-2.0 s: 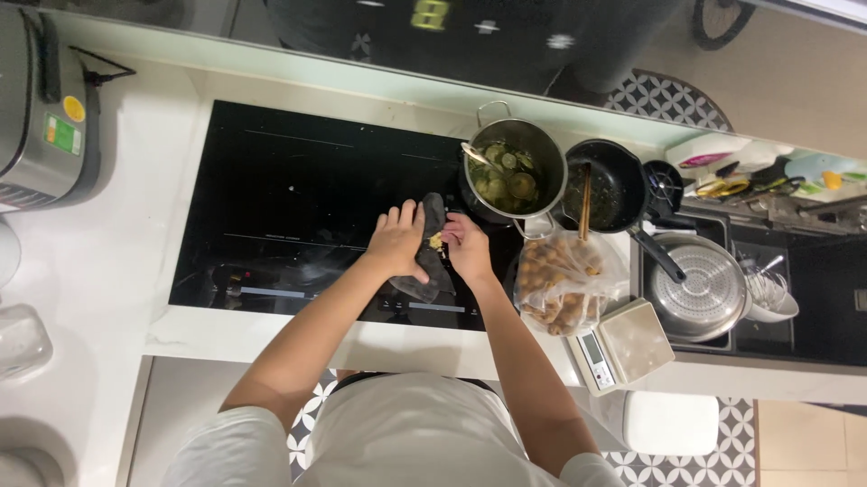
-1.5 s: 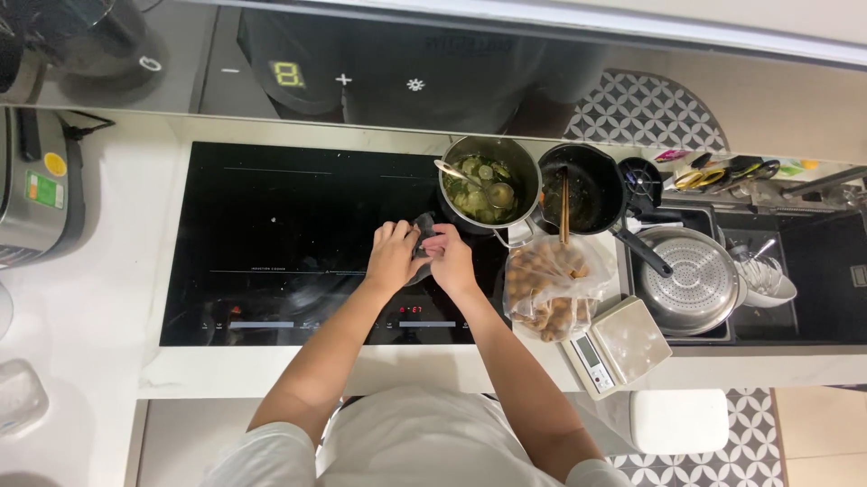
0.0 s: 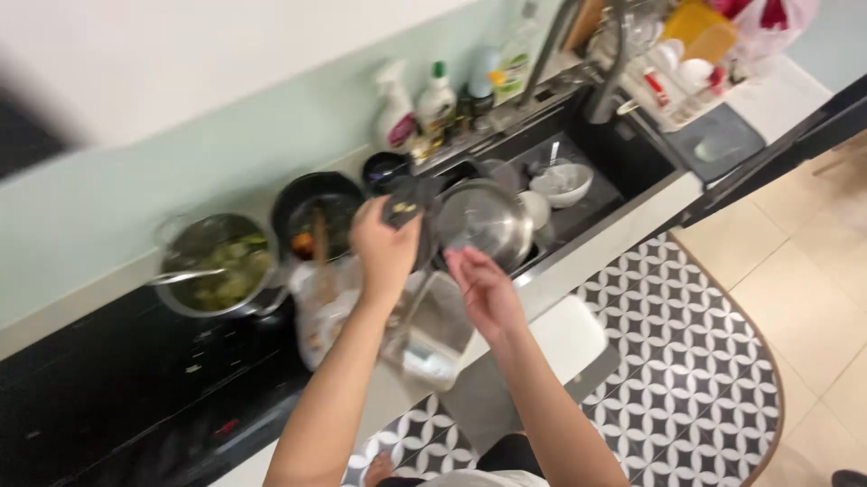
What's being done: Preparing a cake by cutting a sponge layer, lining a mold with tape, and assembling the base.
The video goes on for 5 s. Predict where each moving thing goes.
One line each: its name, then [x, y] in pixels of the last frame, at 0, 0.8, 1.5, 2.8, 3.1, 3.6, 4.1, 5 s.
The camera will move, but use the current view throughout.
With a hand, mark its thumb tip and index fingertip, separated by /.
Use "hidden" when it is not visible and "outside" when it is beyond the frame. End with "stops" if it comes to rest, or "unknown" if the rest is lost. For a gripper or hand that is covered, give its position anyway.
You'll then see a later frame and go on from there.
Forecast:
dark gray cleaning cloth: [409, 210] [585, 179] hidden [563, 161] [576, 162] [557, 161] stops
pile of yellow cake crumbs: [404, 208] [565, 157] hidden hidden hidden hidden hidden hidden
left hand: [414, 209]/[396, 199] [562, 159]/[558, 163] [567, 150]/[560, 161] [540, 137]/[539, 142] [566, 114]/[557, 137] [567, 141]/[559, 146] [565, 139]/[539, 146] [538, 132]/[526, 139]
right hand: [464, 263]/[460, 250] [615, 153]/[600, 153] [559, 123]/[538, 128] [568, 137]/[557, 141] [554, 138]/[543, 151] [546, 131]/[536, 133] [534, 162]/[523, 175] [553, 141]/[541, 149]

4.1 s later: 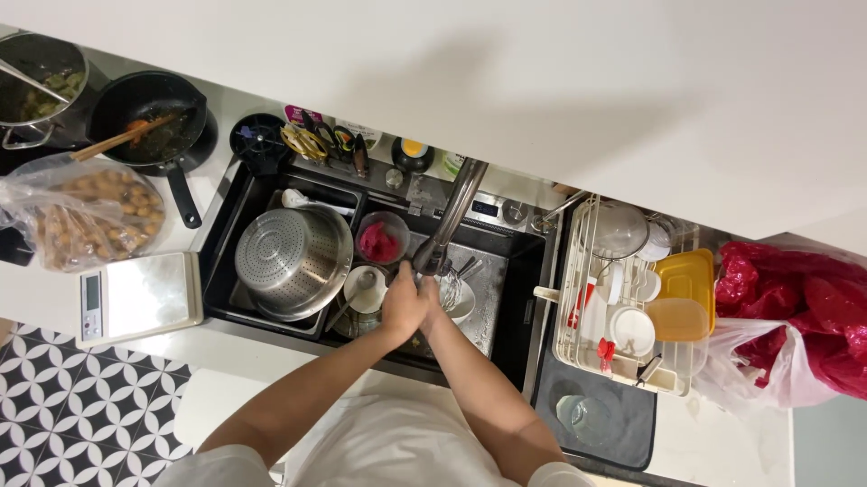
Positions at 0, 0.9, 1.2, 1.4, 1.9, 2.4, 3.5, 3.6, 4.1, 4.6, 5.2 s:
dark gray cleaning cloth: [404, 288] [405, 290] [400, 289] [396, 289] [387, 287] [384, 293] [400, 307] [401, 308] [414, 315] [399, 304] [420, 308]
left hand: [424, 275]/[402, 258] [402, 244]/[400, 241] [439, 280]/[420, 273] [422, 283]/[399, 266] [388, 258]/[389, 259] [376, 270]/[380, 261] [428, 286]/[415, 273] [406, 264]/[391, 260] [436, 277]/[419, 272] [396, 254]/[387, 267] [431, 274]/[422, 257]
right hand: [422, 270]/[404, 270] [429, 267]/[424, 264] [429, 267]/[407, 271] [419, 269]/[404, 276] [412, 265]/[407, 261] [408, 277]/[399, 279] [424, 278]/[408, 284] [427, 280]/[418, 284] [438, 275]/[405, 282] [432, 276]/[421, 283] [423, 275]/[407, 280]

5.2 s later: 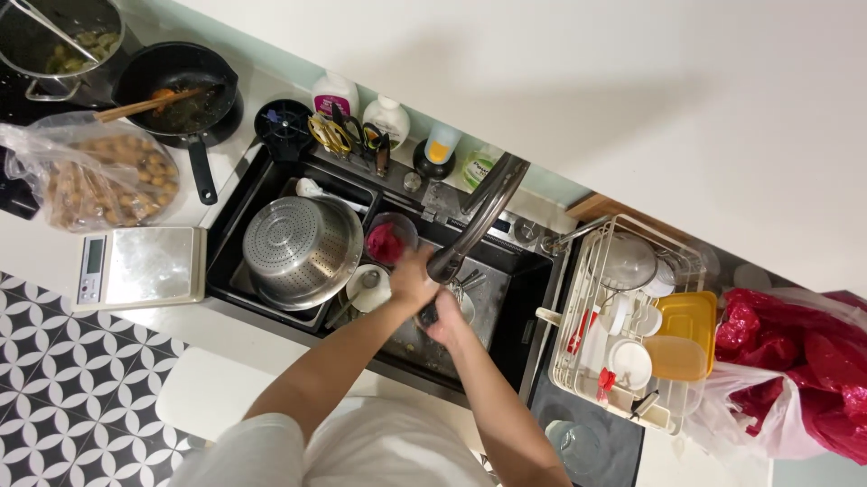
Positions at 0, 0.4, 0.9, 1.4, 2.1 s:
dark gray cleaning cloth: [429, 310] [419, 310] [433, 300] [425, 285] [427, 282]
left hand: [447, 278]/[439, 259] [418, 282]/[417, 252] [417, 306]/[421, 288] [420, 296]/[423, 269] [440, 306]/[434, 290]
right hand: [435, 277]/[419, 280] [424, 288]/[420, 278] [447, 242]/[445, 237] [425, 320]/[421, 266] [414, 268]/[425, 279]

